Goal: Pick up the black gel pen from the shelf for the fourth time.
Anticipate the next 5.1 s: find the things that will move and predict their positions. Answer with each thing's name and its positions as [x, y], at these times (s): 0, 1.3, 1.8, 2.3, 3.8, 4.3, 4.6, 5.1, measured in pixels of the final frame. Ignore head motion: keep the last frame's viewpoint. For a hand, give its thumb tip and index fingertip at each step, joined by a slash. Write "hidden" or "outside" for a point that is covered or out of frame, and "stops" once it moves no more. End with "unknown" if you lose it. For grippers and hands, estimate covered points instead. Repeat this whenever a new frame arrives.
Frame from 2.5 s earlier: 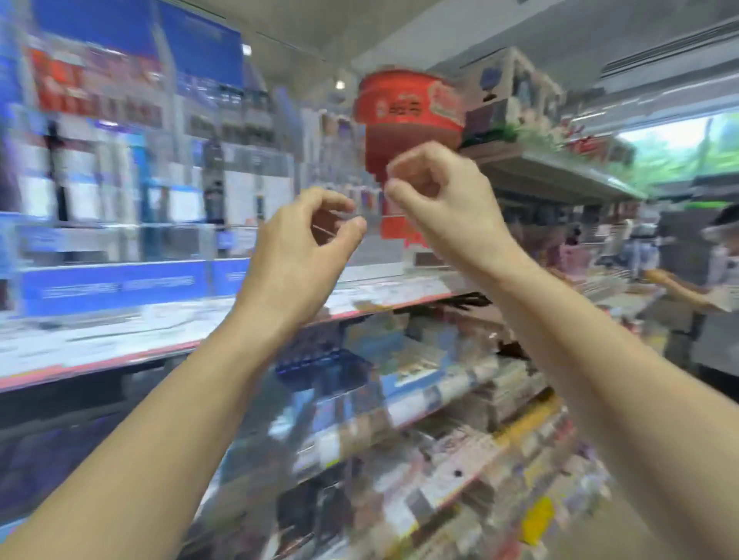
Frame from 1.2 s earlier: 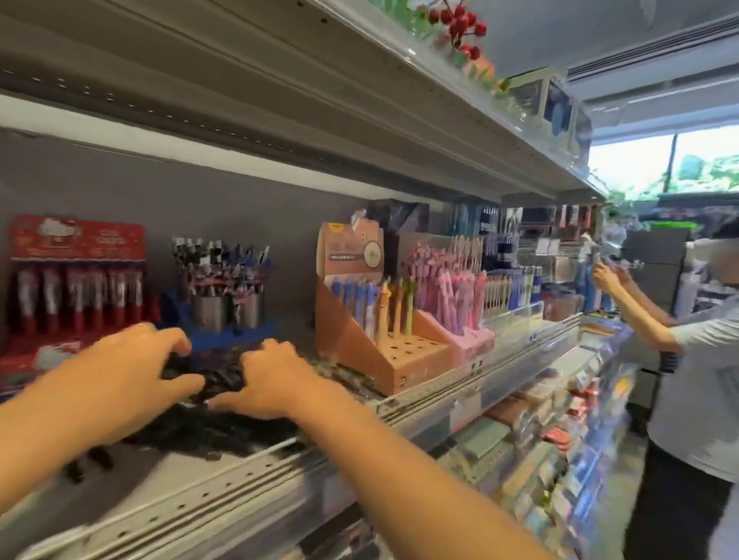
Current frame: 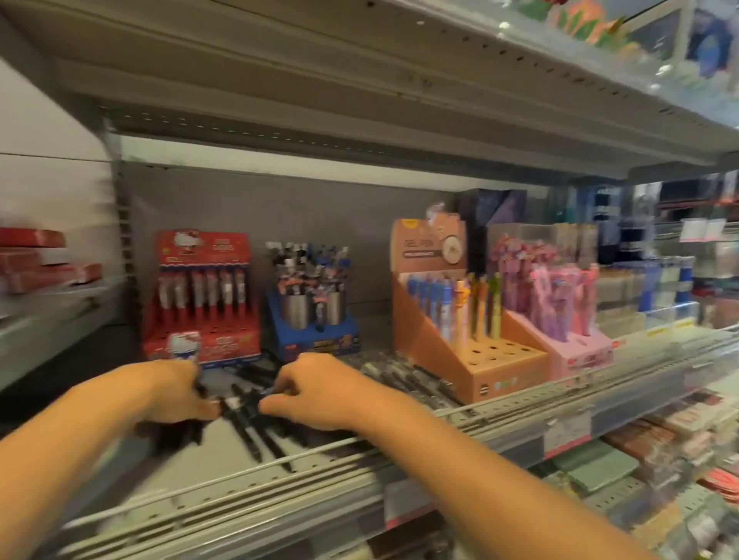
bunch of black gel pens: [179, 427] [201, 359] [194, 356] [188, 352] [217, 344] [223, 331] [219, 332] [226, 330]
left hand: [219, 411]/[197, 391] [228, 344]/[222, 355] unknown
right hand: [255, 401]/[291, 398] [284, 366]/[287, 349] unknown

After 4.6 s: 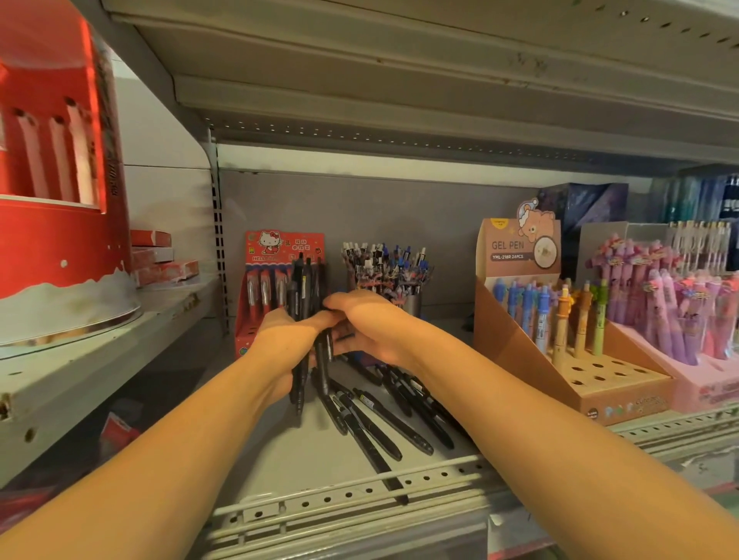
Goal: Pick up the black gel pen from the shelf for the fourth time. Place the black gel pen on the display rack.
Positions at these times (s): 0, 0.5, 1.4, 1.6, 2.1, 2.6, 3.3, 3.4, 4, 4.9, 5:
bunch of black gel pens: [306, 333] [312, 330] [318, 344] [317, 343] [311, 324] [331, 349] [331, 351] [333, 354] [328, 290] hidden hidden
black gel pen: hidden hidden hidden hidden hidden [384, 322] [403, 368] [402, 371] [426, 297] hidden hidden
left hand: [338, 312]/[331, 311] [330, 314]/[329, 319] [336, 328]/[334, 327] [335, 329]/[334, 329] [335, 304]/[325, 311] [372, 313]/[368, 326] [363, 303]/[368, 321] [357, 312]/[363, 324] [360, 268]/[366, 282] unknown
right hand: [324, 305]/[316, 318] [344, 433]/[388, 407] [386, 407]/[380, 395] [397, 419]/[391, 407] [396, 369]/[391, 342] [373, 311]/[368, 318] [349, 322]/[360, 349] [350, 327]/[367, 352] [417, 257]/[405, 285] unknown

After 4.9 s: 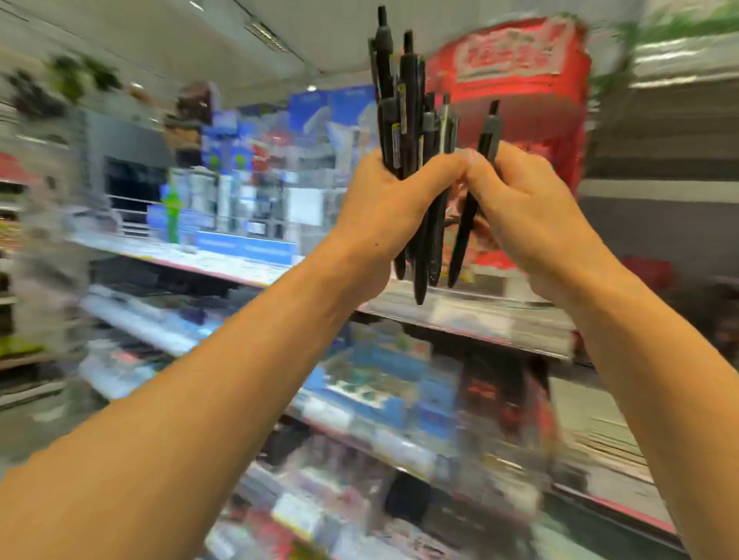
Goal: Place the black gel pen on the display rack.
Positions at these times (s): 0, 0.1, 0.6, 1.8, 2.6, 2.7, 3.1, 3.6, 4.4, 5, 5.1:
bunch of black gel pens: [412, 162] [256, 180] outside [86, 165] [106, 170] [108, 171] [105, 173] [106, 178] [106, 177] [115, 168] [115, 168]
black gel pen: [475, 194] [321, 190] [44, 251] [149, 177] [176, 192] [176, 192] [173, 192] [180, 195] hidden hidden hidden
black gel pen: hidden hidden hidden hidden hidden hidden hidden hidden [112, 183] [139, 170] [152, 163]
left hand: [431, 168]/[425, 180] [297, 176]/[284, 191] outside [96, 163]/[99, 166] [111, 166]/[115, 167] [114, 167]/[116, 167] [109, 166]/[116, 169] [110, 171]/[116, 173] [111, 169]/[116, 168] [119, 160]/[123, 161] [119, 159]/[125, 161]
right hand: [431, 148]/[428, 184] [306, 149]/[303, 180] [16, 223]/[34, 241] [144, 154]/[148, 156] [174, 174]/[178, 176] [173, 174]/[179, 177] [171, 174]/[176, 175] [176, 180]/[184, 185] [166, 182]/[173, 183] [135, 149]/[136, 149] [148, 143]/[149, 143]

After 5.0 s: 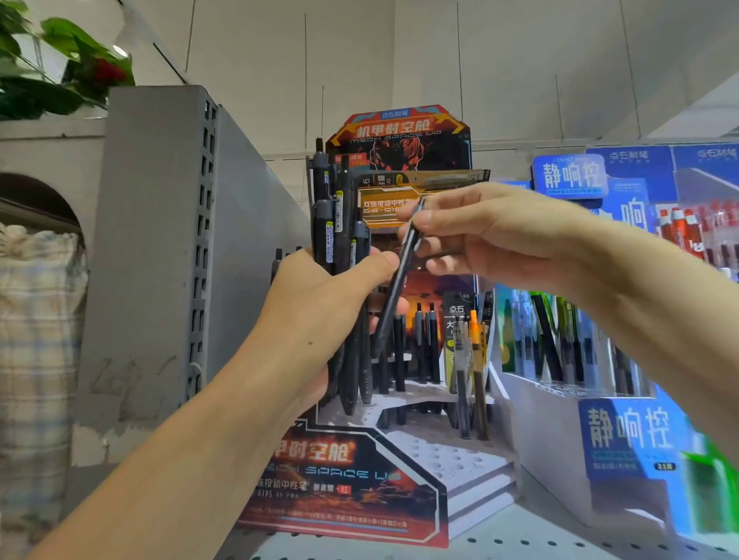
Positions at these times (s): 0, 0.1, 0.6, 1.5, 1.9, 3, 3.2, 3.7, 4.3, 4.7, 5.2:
bunch of black gel pens: [342, 277] [336, 277] [346, 279] [350, 285] [358, 261] [374, 278] [371, 279] [375, 281] [377, 291] [379, 291] [386, 289]
black gel pen: [398, 279] [417, 256] [425, 320] [417, 344] hidden hidden hidden hidden hidden hidden hidden
black gel pen: hidden hidden hidden hidden hidden [415, 291] [432, 270] [438, 315] [430, 336] [430, 342] hidden
left hand: [392, 249]/[389, 253] [385, 249]/[381, 253] [390, 250]/[382, 256] [390, 263]/[383, 262] [399, 228]/[388, 234] [401, 229]/[386, 248] [400, 242]/[387, 254] [403, 249]/[401, 263] [400, 263]/[403, 272] [402, 262]/[402, 267] [413, 258]/[409, 258]
right hand: [419, 219]/[402, 218] [440, 204]/[424, 204] [427, 278]/[426, 272] [413, 318]/[416, 310] [393, 279]/[389, 280] [406, 281]/[403, 287] [425, 261]/[435, 245] [435, 298]/[441, 284] [421, 302]/[430, 313] [430, 326]/[433, 315] [410, 252]/[400, 260]

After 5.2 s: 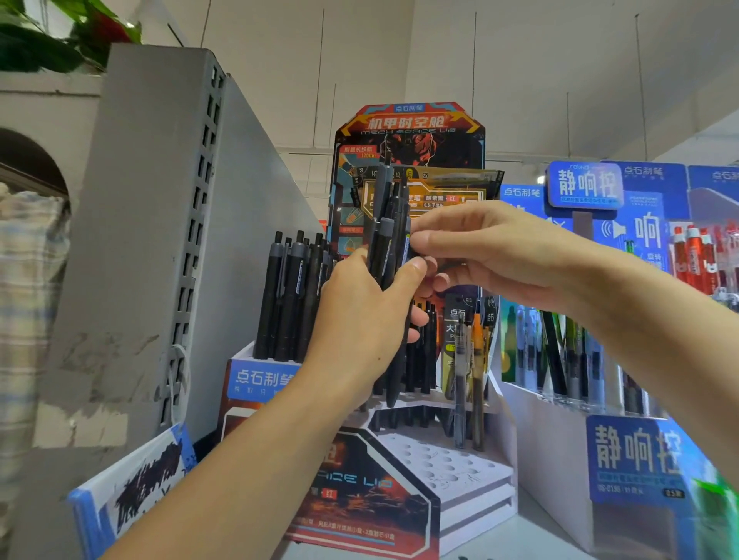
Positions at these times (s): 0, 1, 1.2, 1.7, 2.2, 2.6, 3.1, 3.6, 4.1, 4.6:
bunch of black gel pens: [387, 283] [382, 278] [383, 283] [385, 274] [386, 267] [380, 273] [372, 271] stops
black gel pen: [403, 294] [439, 329] [432, 333] [430, 341] hidden hidden hidden hidden hidden hidden
black gel pen: hidden hidden hidden hidden hidden [404, 274] [436, 250] [413, 313] [413, 326] [413, 337]
left hand: [418, 251]/[414, 252] [415, 260]/[401, 270] [414, 270]/[408, 280] [418, 254]/[430, 296] [421, 246]/[433, 289] [412, 257]/[417, 285] [409, 253]/[404, 267] [401, 240]/[379, 240] [400, 242]/[368, 245] [401, 240]/[404, 268]
right hand: [415, 245]/[403, 253] [437, 275]/[438, 281] [431, 286]/[431, 292] [431, 299]/[431, 299] [432, 303]/[419, 300] [419, 292]/[417, 295] [441, 214]/[434, 222] [405, 269]/[406, 240] [397, 291]/[400, 260] [405, 294]/[400, 298]

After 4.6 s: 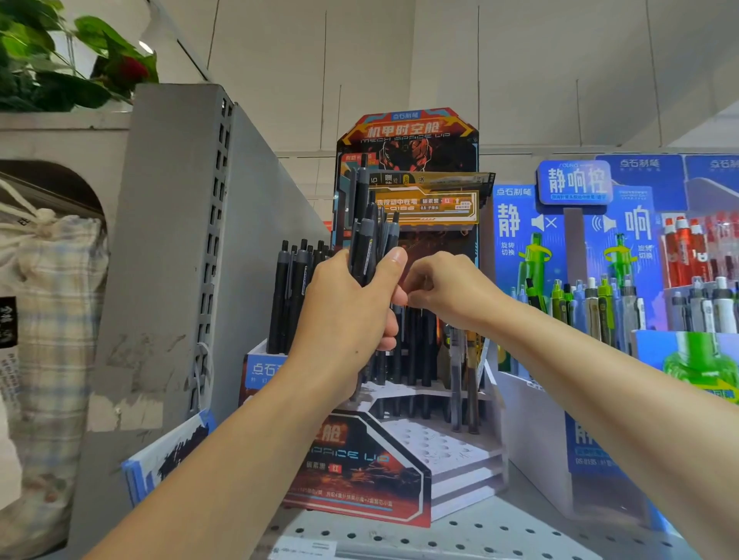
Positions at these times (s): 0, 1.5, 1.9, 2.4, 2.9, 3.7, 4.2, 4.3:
bunch of black gel pens: [365, 275] [355, 267] [356, 269] [356, 266] [355, 270] [357, 262] [345, 264] [347, 272]
black gel pen: hidden [417, 324] [413, 337] [412, 338] [412, 340] hidden hidden hidden
black gel pen: hidden [377, 276] [382, 281] [383, 284] [382, 287] [412, 290] [398, 315] [399, 319]
left hand: [394, 245]/[398, 269] [388, 237]/[379, 236] [390, 241]/[387, 241] [392, 242]/[360, 229] [387, 245]/[362, 235] [393, 234]/[378, 244] [380, 237]/[393, 260] [381, 243]/[393, 266]
right hand: [404, 293]/[400, 296] [410, 269]/[412, 281] [404, 290]/[410, 295] [401, 291]/[403, 294] [398, 256]/[392, 269] [429, 233]/[418, 245] [396, 261]/[399, 256] [395, 261]/[398, 256]

